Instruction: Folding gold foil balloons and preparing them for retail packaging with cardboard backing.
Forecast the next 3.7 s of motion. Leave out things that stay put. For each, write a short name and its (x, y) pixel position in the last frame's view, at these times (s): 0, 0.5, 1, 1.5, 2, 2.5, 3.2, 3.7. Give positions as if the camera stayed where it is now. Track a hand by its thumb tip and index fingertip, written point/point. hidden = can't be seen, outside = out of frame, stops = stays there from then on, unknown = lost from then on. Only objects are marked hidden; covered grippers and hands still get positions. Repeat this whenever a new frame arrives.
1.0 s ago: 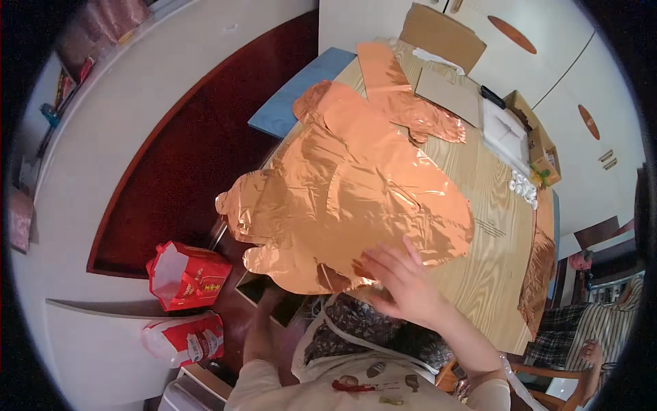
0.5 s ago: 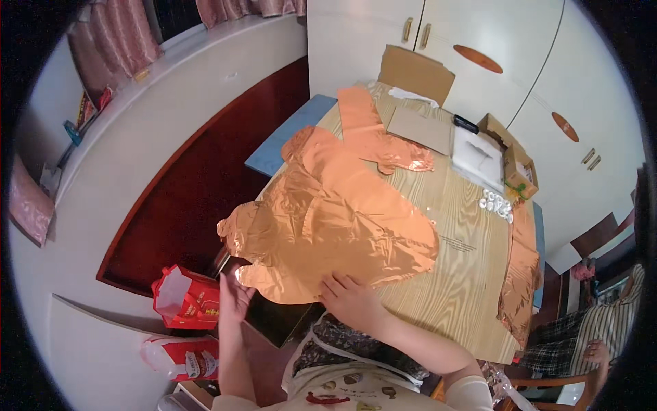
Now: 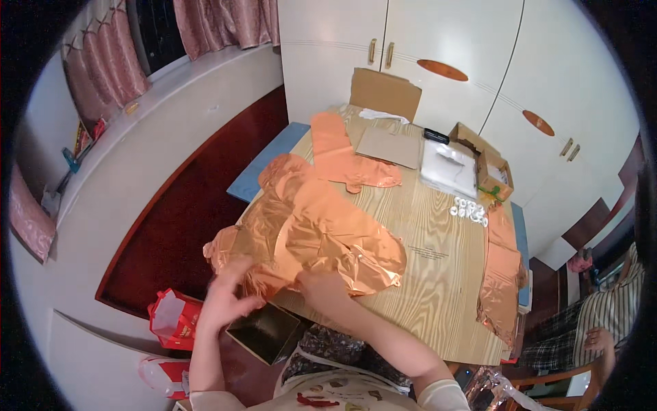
rose-gold letter A foil balloon: (323, 238) (333, 234) (434, 211) (504, 205) (495, 230) (484, 241) (471, 279) (482, 285)
bunch of crinkled rose-gold foil balloons: (257, 224) (266, 221) (295, 249) (303, 254) (297, 238) (265, 217) (300, 223) (300, 223)
left hand: (261, 299)/(249, 263) (234, 255)/(239, 241) (213, 258)/(215, 249) (293, 297)/(301, 258) (317, 253)/(317, 225) (311, 208)/(307, 176) (358, 245)/(366, 243) (348, 324)/(354, 310)
right hand: (298, 291)/(303, 285) (323, 228)/(322, 221) (500, 162)/(493, 164) (543, 157)/(535, 151) (521, 196)/(514, 193) (450, 277)/(446, 268) (442, 344)/(433, 341) (471, 320)/(469, 306)

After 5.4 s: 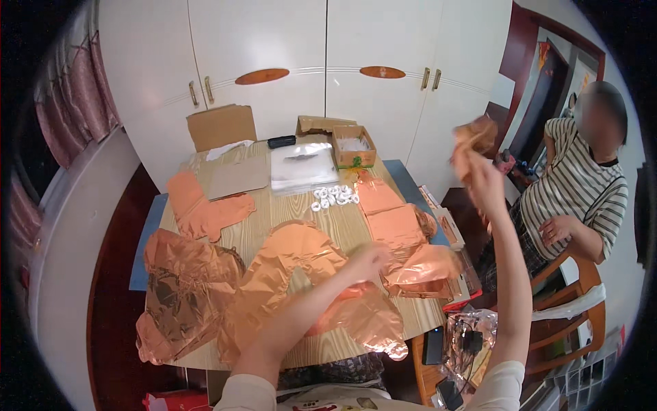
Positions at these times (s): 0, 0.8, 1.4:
rose-gold triangular foil balloon: (457, 211) (321, 287) (318, 292)
left hand: (388, 261)/(391, 252) (314, 272)/(307, 251) (304, 300)/(299, 268)
right hand: (472, 162)/(466, 155) (319, 343)/(315, 334) (334, 324)/(335, 304)

